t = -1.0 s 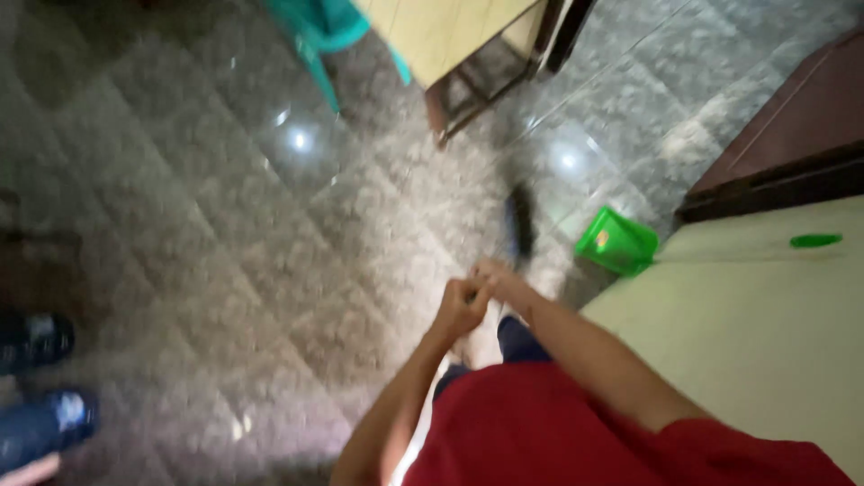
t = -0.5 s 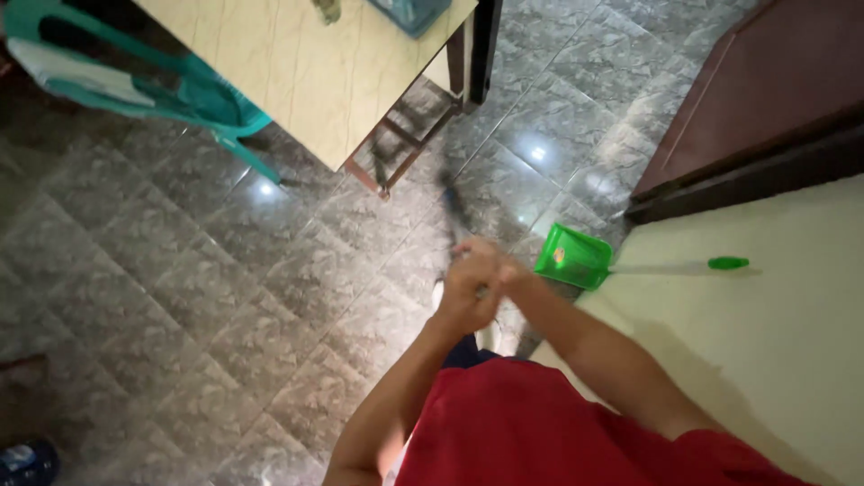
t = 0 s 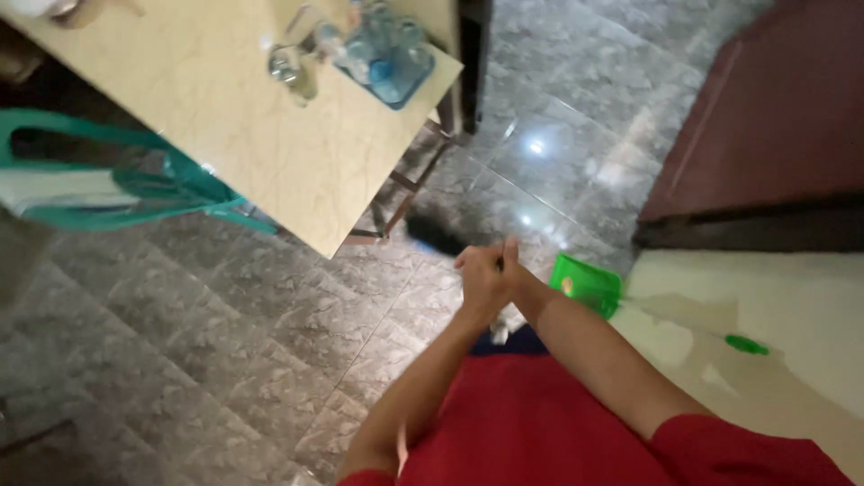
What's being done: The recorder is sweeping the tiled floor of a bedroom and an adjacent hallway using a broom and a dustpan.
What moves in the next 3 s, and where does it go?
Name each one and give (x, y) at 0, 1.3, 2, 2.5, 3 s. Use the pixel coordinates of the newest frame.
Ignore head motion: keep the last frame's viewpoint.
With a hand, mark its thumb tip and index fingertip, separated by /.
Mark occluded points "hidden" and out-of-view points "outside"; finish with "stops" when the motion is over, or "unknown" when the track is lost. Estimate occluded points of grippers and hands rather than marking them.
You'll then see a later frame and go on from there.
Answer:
broom with blue head and gray handle: (466, 252) outside outside outside outside
reddish-brown wooden door: (769, 132) (769, 132) (769, 132) outside outside
left hand: (516, 238)/(511, 259) outside outside outside outside
right hand: (501, 236)/(466, 262) outside outside outside outside

